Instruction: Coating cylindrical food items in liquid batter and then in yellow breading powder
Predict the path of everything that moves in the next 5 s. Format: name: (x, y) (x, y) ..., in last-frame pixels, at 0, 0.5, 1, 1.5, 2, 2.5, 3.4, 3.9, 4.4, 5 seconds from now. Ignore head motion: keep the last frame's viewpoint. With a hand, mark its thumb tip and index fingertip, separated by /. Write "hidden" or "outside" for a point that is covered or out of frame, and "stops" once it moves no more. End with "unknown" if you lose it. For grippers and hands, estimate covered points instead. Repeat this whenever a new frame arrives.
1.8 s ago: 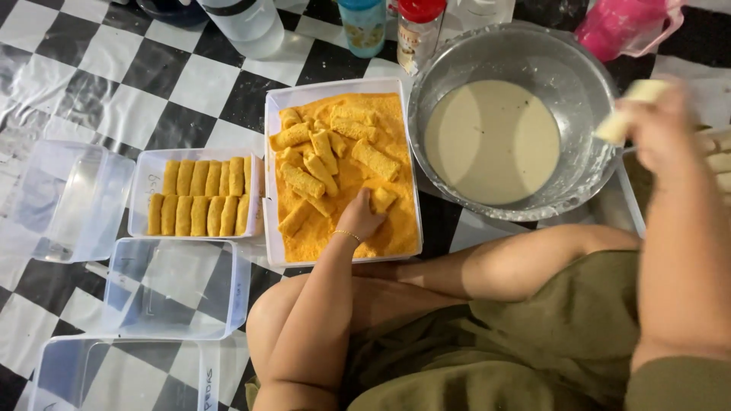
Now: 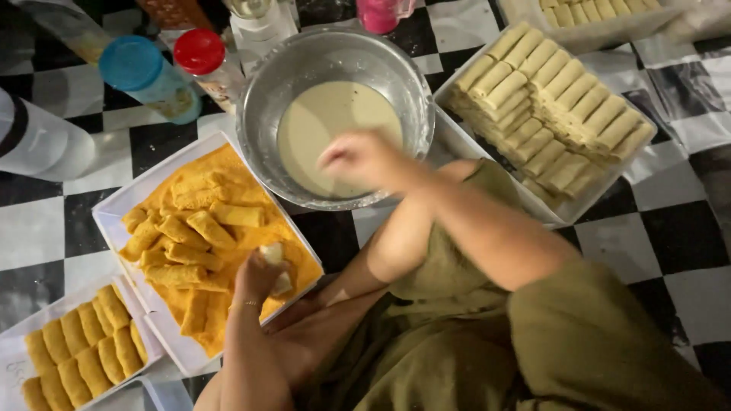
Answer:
cylindrical food roll: (275, 268) (272, 263) (271, 264) (172, 253) (166, 253) stops
cylindrical food roll: hidden hidden (476, 85) (348, 160) (330, 125) (315, 163) (261, 273) (255, 260) (261, 265) (195, 238)
cylindrical food roll: hidden hidden hidden hidden hidden hidden hidden (491, 98) (360, 139) (337, 141)
left hand: (294, 268)/(271, 256) (242, 255)/(249, 253) (276, 273)/(262, 262) (173, 261)/(167, 259) (260, 262)/(248, 251) (269, 274)/(268, 266) (238, 261)/(238, 274) (257, 268)/(241, 263) (240, 252)/(245, 258) (204, 242)/(190, 238)
right hand: (340, 169)/(331, 166) (530, 148)/(562, 135) (456, 70)/(454, 61) (339, 170)/(342, 158) (302, 134)/(302, 119) (310, 189)/(296, 166) (528, 160)/(555, 151) (500, 84)/(490, 89) (355, 137)/(358, 127) (316, 137)/(325, 130)

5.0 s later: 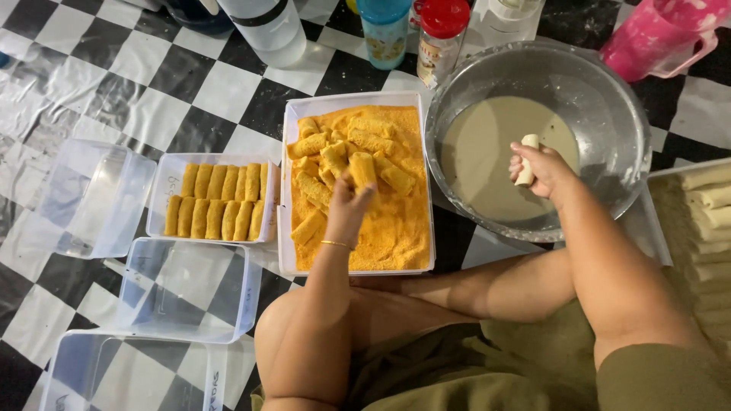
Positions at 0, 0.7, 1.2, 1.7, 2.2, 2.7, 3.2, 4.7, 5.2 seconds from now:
cylindrical food roll: (362, 172) (352, 154) stops
cylindrical food roll: (527, 160) (537, 150) (403, 228) (389, 220) (397, 219) (403, 216) (325, 200) (308, 208) (308, 208)
cylindrical food roll: hidden hidden hidden hidden hidden (564, 133) (525, 159) (404, 218) (398, 220)
left hand: (377, 182)/(364, 172) (394, 232)/(385, 214) (407, 230)/(392, 224) (380, 208)/(362, 216) (406, 232)/(390, 222) (399, 230)/(400, 208) (336, 199)/(323, 202) (409, 222)/(399, 207) (392, 205)/(373, 211)
right hand: (511, 146)/(519, 144) (521, 168)/(531, 140) (451, 213)/(451, 205) outside outside (560, 138)/(570, 126) (523, 147)/(525, 148) (568, 188)/(568, 176) unknown

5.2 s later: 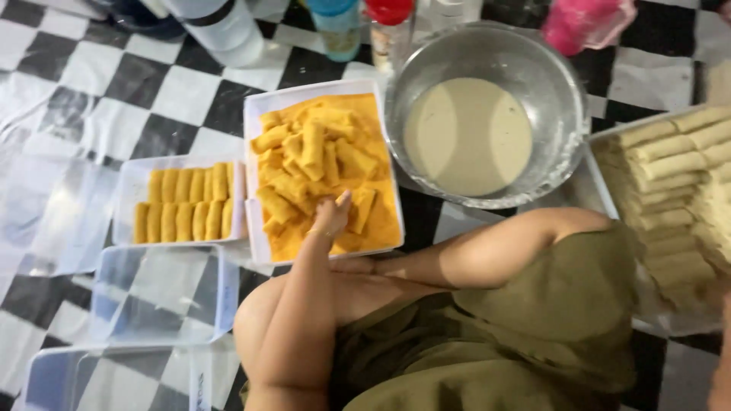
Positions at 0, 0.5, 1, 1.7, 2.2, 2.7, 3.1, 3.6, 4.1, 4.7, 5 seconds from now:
cylindrical food roll: (361, 210) (353, 200) (344, 205) (291, 180) stops
cylindrical food roll: hidden (662, 224) (484, 130) (491, 93) (405, 163) (334, 201) (341, 203) (361, 194) (350, 209) (293, 234) (285, 235)
cylindrical food roll: hidden hidden hidden hidden hidden hidden hidden (655, 190) (483, 139) (492, 102) (493, 121)
left hand: (353, 195)/(336, 204) (362, 218)/(345, 207) (350, 220)/(334, 205) (349, 198)/(341, 188) (348, 211)/(337, 198) (341, 210)/(328, 203) (324, 198)/(310, 214) (363, 209)/(346, 188) (366, 206)/(347, 210) (344, 214)/(322, 202) (366, 217)/(355, 196)

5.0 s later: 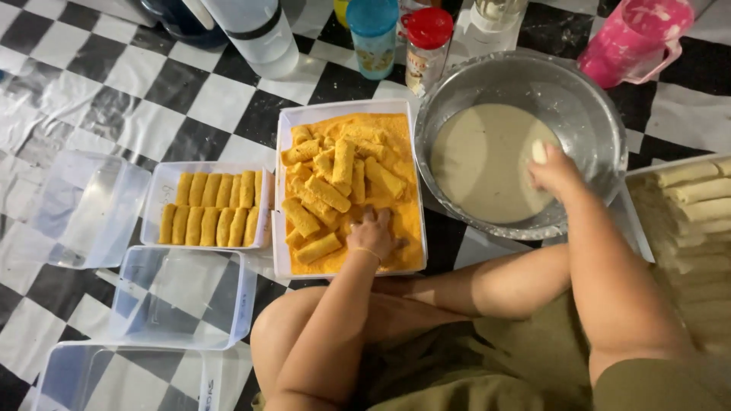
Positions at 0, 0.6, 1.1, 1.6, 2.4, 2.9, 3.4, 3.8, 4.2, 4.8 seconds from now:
cylindrical food roll: (539, 158) (400, 230) (392, 229) (402, 225) (351, 222) (314, 221) stops
cylindrical food roll: hidden hidden hidden (693, 201) (509, 168) (526, 152) (402, 229) (392, 225) (400, 219) (335, 207)
cylindrical food roll: hidden hidden hidden hidden hidden hidden hidden (714, 208) (702, 160) (503, 179)
left hand: (398, 237)/(389, 214) (410, 230)/(397, 216) (382, 205)/(369, 216) (396, 244)/(398, 215) (355, 227)/(337, 211) (381, 229)/(380, 217) (412, 245)/(396, 210) (385, 208)/(374, 208) (406, 234)/(392, 223) (353, 236)/(337, 219)
right hand: (527, 172)/(538, 155) (480, 202)/(484, 194) (700, 270)/(695, 271) (710, 187)/(700, 179) (511, 148)/(504, 156) (512, 170)/(525, 138) (467, 193)/(462, 183) (704, 205)/(707, 211) (700, 136)/(703, 126) (501, 165)/(502, 167)

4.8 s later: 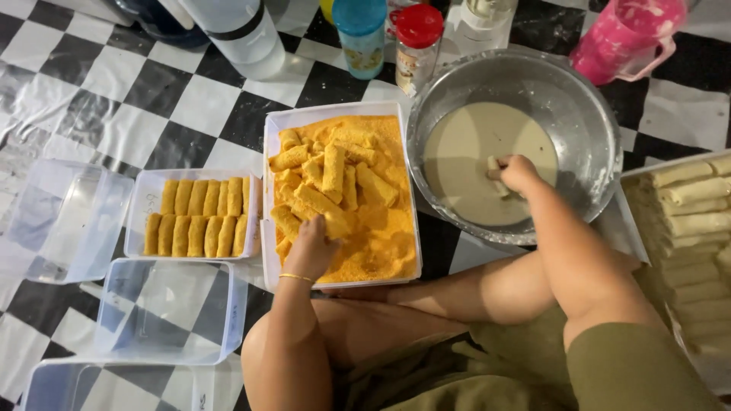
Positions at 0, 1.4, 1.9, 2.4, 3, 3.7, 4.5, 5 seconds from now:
cylindrical food roll: (326, 213) (323, 195) stops
cylindrical food roll: (498, 176) (366, 210) (388, 226) (394, 225) (296, 182) (307, 168) stops
cylindrical food roll: hidden hidden hidden (641, 119) (494, 168) (524, 136) (538, 139) (397, 229)
left hand: (344, 243)/(328, 226) (390, 228)/(367, 206) (393, 220)/(388, 206) (390, 238)/(390, 218) (297, 186)/(269, 177) (400, 240)/(393, 214) (387, 231)/(376, 216) (403, 209)/(379, 222)
right hand: (495, 163)/(496, 164) (699, 134)/(701, 126) unknown

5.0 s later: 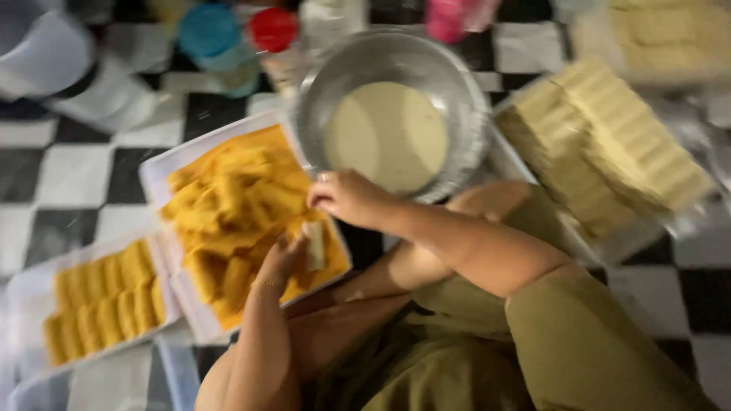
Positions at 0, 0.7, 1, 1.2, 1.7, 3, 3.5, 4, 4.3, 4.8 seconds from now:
cylindrical food roll: (313, 245) (305, 242) (313, 236) (313, 241) (280, 227) (288, 162) stops
cylindrical food roll: hidden (561, 137) (533, 84) (434, 104) (389, 160) (310, 243) (301, 244) (309, 240) (316, 236) (273, 179)
pale cylindrical food roll: hidden hidden hidden hidden hidden hidden hidden (512, 85) (402, 141) (394, 105)
left hand: (305, 227)/(294, 246) (283, 230)/(290, 233) (317, 255)/(303, 242) (306, 260)/(306, 239) (278, 220)/(272, 222) (322, 254)/(297, 237) (294, 231)/(285, 239) (322, 247)/(302, 249) (321, 248)/(305, 238) (257, 202)/(247, 194)
right hand: (322, 206)/(317, 205) (559, 126)/(589, 122) (535, 81)/(530, 84) (434, 106)/(441, 95) (377, 151)/(385, 148) (335, 177)/(327, 174) (552, 141)/(561, 134) (525, 69)/(516, 68) (398, 136)/(407, 138) (380, 112)/(384, 96)

